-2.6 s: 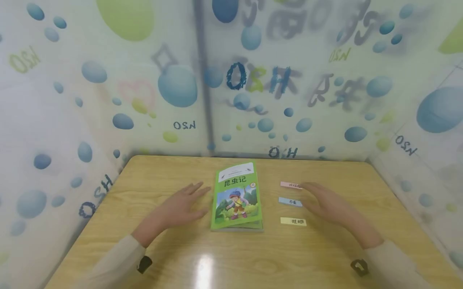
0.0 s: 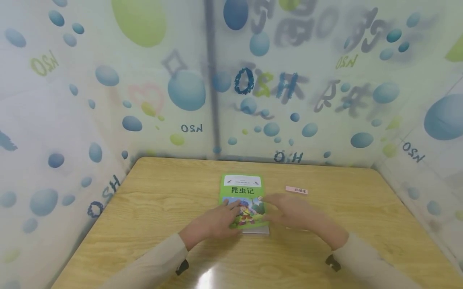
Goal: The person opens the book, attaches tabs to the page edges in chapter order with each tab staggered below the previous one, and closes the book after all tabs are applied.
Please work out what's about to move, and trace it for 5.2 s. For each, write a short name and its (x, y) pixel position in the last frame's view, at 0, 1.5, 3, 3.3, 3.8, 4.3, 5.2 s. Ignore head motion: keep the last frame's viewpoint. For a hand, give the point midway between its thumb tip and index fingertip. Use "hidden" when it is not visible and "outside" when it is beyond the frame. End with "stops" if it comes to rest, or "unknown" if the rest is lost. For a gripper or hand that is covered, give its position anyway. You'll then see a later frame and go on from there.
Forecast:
green illustrated book: (243, 202) (235, 202) (221, 202) stops
left hand: (238, 221) (211, 187) (195, 207) (214, 211) unknown
right hand: (258, 211) (251, 221) (252, 225) (252, 225) (253, 224) (255, 223) (251, 208)

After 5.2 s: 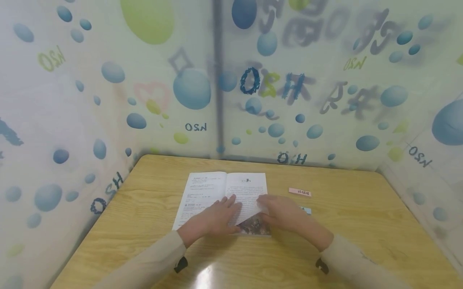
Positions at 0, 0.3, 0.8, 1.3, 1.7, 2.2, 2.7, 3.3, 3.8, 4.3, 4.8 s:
left hand: (237, 216) (234, 209) (207, 179) (196, 190) (201, 198) (221, 202) (229, 205) (231, 207) (235, 213) (241, 218) (235, 208)
right hand: (255, 209) (268, 202) (270, 214) (257, 222) (253, 226) (253, 229) (253, 228) (256, 225) (256, 227) (257, 225) (268, 212)

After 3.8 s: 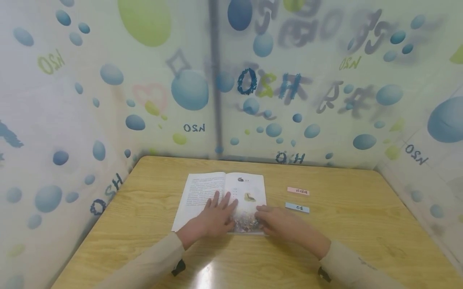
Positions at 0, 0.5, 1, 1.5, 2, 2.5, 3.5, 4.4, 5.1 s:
left hand: (233, 212) (240, 218) (233, 207) (210, 188) (190, 189) (192, 200) (225, 209) (229, 182) (227, 186)
right hand: (255, 226) (256, 224) (266, 211) (262, 214) (254, 220) (249, 223) (236, 225) (239, 228) (240, 229)

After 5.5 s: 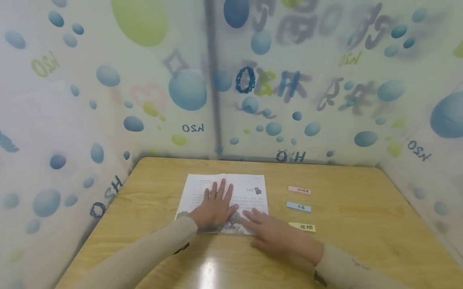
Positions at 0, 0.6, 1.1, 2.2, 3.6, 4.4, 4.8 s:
pink sticky tab pad: (300, 190) (300, 190) (298, 190) (286, 192) (257, 205) stops
left hand: (230, 195) (230, 209) (229, 214) (238, 199) (249, 206) (250, 209) (249, 211)
right hand: (240, 230) (254, 226) (293, 190) (285, 194) (255, 207) stops

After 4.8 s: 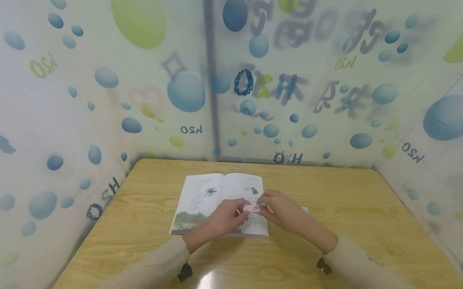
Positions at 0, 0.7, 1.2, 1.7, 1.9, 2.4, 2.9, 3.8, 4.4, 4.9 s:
pink sticky tab pad: (255, 208) (255, 208) (253, 208) (251, 209) (251, 209) (252, 209) (257, 216) (267, 248) (264, 252) (264, 252)
single pink tab with writing: hidden hidden hidden hidden hidden (256, 204) (276, 183) (276, 185) stops
left hand: (247, 212) (248, 210) (244, 211) (246, 214) (246, 214) (244, 214) (248, 220) (257, 251) (249, 248) (240, 225)
right hand: (254, 211) (256, 212) (252, 211) (248, 210) (247, 210) (253, 209) (275, 188) (275, 190) stops

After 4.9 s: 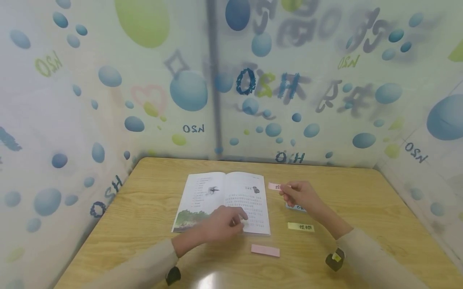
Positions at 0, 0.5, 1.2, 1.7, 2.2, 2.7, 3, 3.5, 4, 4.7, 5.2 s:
left hand: (242, 224) (233, 210) (232, 214) (232, 213) (241, 206) (256, 191) (256, 183) (256, 186) (253, 191) (234, 207) (230, 212)
right hand: (277, 191) (276, 191) (272, 193) (270, 193) (270, 193) (270, 194) (270, 194) (270, 194) (273, 192) (271, 181) (253, 222)

